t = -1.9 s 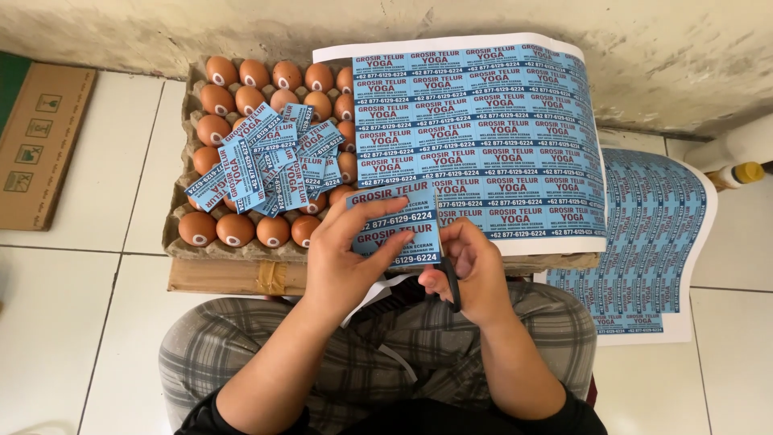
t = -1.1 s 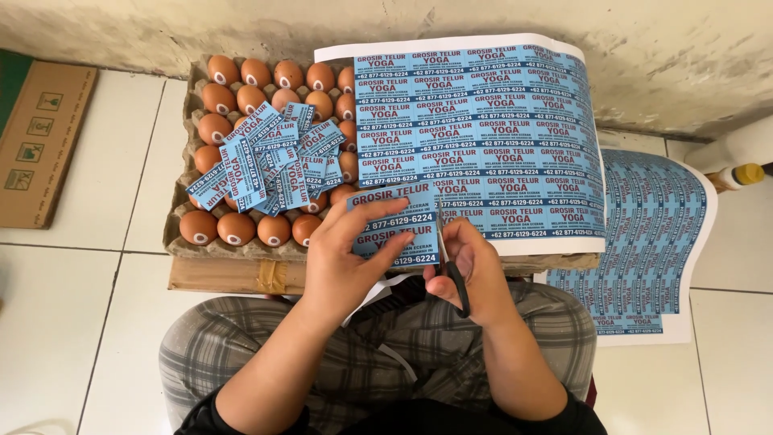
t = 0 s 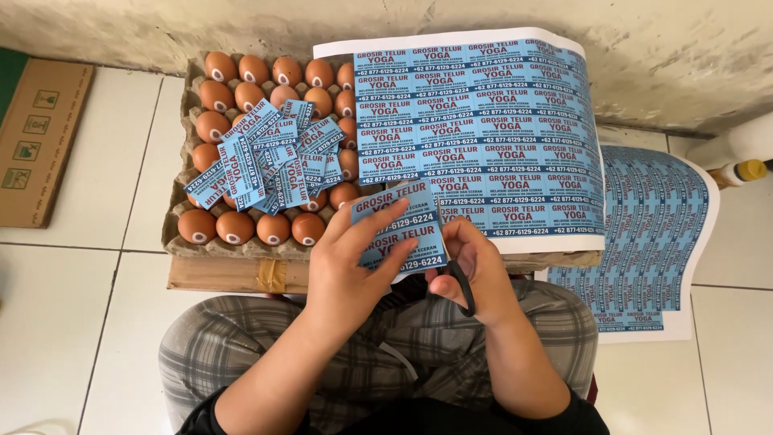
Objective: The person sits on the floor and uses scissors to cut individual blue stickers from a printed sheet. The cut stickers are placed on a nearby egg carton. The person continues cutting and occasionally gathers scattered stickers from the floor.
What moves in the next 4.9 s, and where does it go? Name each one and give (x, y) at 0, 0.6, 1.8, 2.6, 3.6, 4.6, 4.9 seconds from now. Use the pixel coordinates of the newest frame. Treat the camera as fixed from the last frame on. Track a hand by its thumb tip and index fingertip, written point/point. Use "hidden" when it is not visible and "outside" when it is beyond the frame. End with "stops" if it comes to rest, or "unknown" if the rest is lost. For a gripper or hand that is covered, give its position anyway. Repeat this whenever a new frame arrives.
black-handled scissors: (454, 267) (452, 267) (497, 235) (492, 235) (454, 254) (426, 272) (427, 272)
pair of blue stickers: (400, 227) (398, 228) (396, 233) (425, 229) (375, 165) (411, 190) (413, 190)
left hand: (408, 242)/(402, 204) (408, 241)/(403, 205) (410, 247)/(406, 208) (403, 222)/(384, 190) (380, 208)/(359, 171) (405, 232)/(393, 192) (404, 233)/(392, 193)
right hand: (429, 287)/(436, 245) (427, 287)/(431, 249) (475, 256)/(479, 193) (452, 232)/(481, 205) (437, 274)/(436, 224) (401, 297)/(410, 252) (402, 297)/(412, 253)

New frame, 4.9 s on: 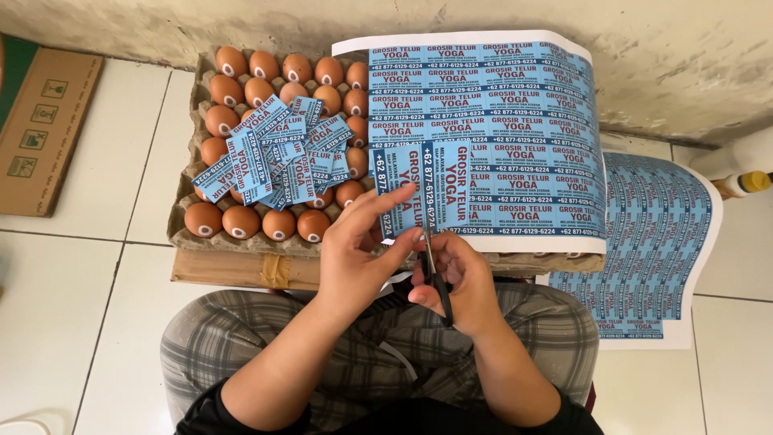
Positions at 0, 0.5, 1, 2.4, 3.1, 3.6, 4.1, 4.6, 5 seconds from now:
black-handled scissors: (432, 271) (433, 271) (431, 268) (435, 265) (440, 263) (441, 263) (444, 259) (448, 260) (440, 265)
pair of blue stickers: (422, 188) (422, 189) (419, 187) (427, 192) (433, 198) (439, 203) (443, 207) (445, 209) (432, 216)
left hand: (411, 231)/(401, 191) (411, 232)/(400, 190) (410, 230)/(399, 188) (416, 235)/(404, 195) (424, 239)/(415, 199) (428, 242)/(419, 202) (431, 248)/(423, 207) (435, 253)/(429, 210) (413, 209)/(412, 173)
right hand: (407, 295)/(418, 252) (408, 294)/(417, 252) (407, 290)/(417, 251) (409, 282)/(420, 255) (413, 277)/(426, 252) (416, 275)/(430, 250) (421, 274)/(432, 252) (423, 277)/(435, 254) (414, 283)/(429, 256)

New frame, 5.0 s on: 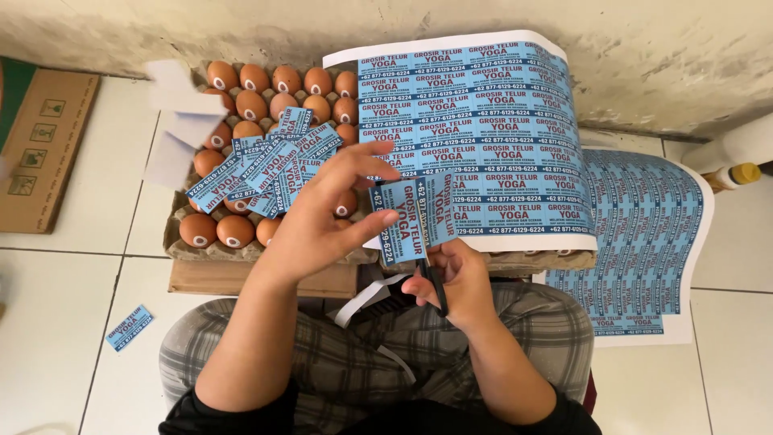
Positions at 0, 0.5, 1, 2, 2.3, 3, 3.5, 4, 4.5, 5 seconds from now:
black-handled scissors: (430, 266) (424, 267) (425, 270) (428, 268) (427, 268) (425, 264) (475, 217) (414, 210) (289, 131) (272, 133)
pair of blue stickers: (414, 217) (407, 219) (409, 225) (410, 230) (410, 230) (408, 226) (399, 225) (376, 216) (289, 153) (266, 163)
left hand: (396, 211)/(393, 176) (402, 222)/(422, 193) (404, 230)/(422, 199) (409, 236)/(430, 197) (410, 236)/(428, 198) (399, 229)/(416, 187) (390, 221)/(407, 184) (366, 205)/(372, 152) (212, 172)/(193, 157) (230, 177)/(232, 166)
right hand: (404, 284)/(419, 257) (402, 290)/(418, 262) (402, 293)/(417, 266) (400, 287)/(415, 260) (401, 284)/(416, 262) (407, 291)/(420, 269) (434, 238)/(460, 197) (382, 226)/(401, 175) (288, 163)/(292, 127) (281, 157)/(272, 125)

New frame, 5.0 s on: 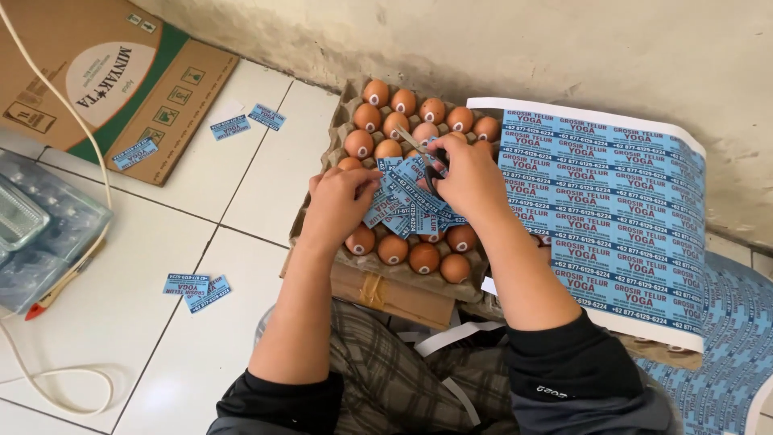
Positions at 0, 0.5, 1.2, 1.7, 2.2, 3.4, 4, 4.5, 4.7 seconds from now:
black-handled scissors: (429, 160) (456, 167) (478, 184) (474, 188) (466, 195) (456, 214) (450, 217) (453, 226) (464, 232)
pair of blue stickers: (408, 184) (434, 182) stops
pile of cut blue stickers: (405, 199) (421, 193) stops
small blue sticker: (209, 295) (209, 295) (225, 284) (224, 298) (207, 257) hidden hidden hidden hidden
small blue sticker: (186, 284) (186, 284) (222, 283) (224, 297) (214, 256) hidden hidden hidden hidden
small blue sticker: (135, 153) (135, 153) (135, 153) (135, 153) (135, 153) (204, 143) (208, 143) (208, 143) (209, 150)
small blue sticker: (230, 127) (230, 127) (230, 127) (230, 127) (230, 127) (230, 127) (251, 112) hidden hidden
small blue sticker: (267, 117) (267, 117) (267, 117) (267, 117) (267, 117) (267, 117) (267, 110) (263, 164) (259, 165)
left hand: (375, 188)/(379, 178) (236, 260)/(236, 217) (228, 296)/(220, 278) (228, 306)/(216, 289) (213, 259)/(210, 255) (245, 138)/(237, 123) (273, 131)/(270, 110) (267, 176)/(253, 150) (264, 175)/(234, 146)
right hand: (430, 183)/(431, 152) (437, 182)/(453, 146) (451, 196)/(469, 160) (445, 203)/(463, 170) (437, 207)/(452, 179) (431, 222)/(441, 191) (427, 224)/(440, 189) (429, 233)/(442, 199) (439, 240)/(451, 206)

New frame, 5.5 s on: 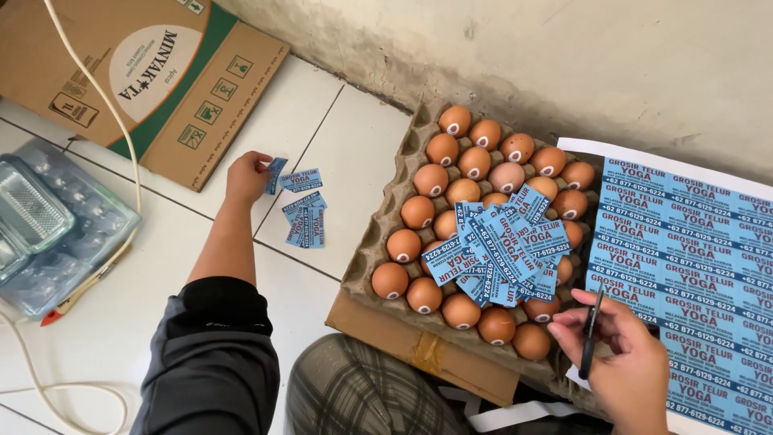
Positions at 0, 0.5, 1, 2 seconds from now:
black-handled scissors: (592, 331) (600, 339) (630, 366) (763, 417)
small blue sticker: (273, 174) (303, 197) (308, 222) (462, 201)
small blue sticker: (301, 180) (308, 181) (308, 213) (450, 190)
left hand: (266, 174)/(267, 160) (306, 224)/(304, 165) (314, 238)/(294, 201) (471, 229)/(462, 157)
right hand: (555, 329)/(575, 294) (563, 334)/(584, 299) (590, 359)/(614, 324) (708, 405)/(751, 375)

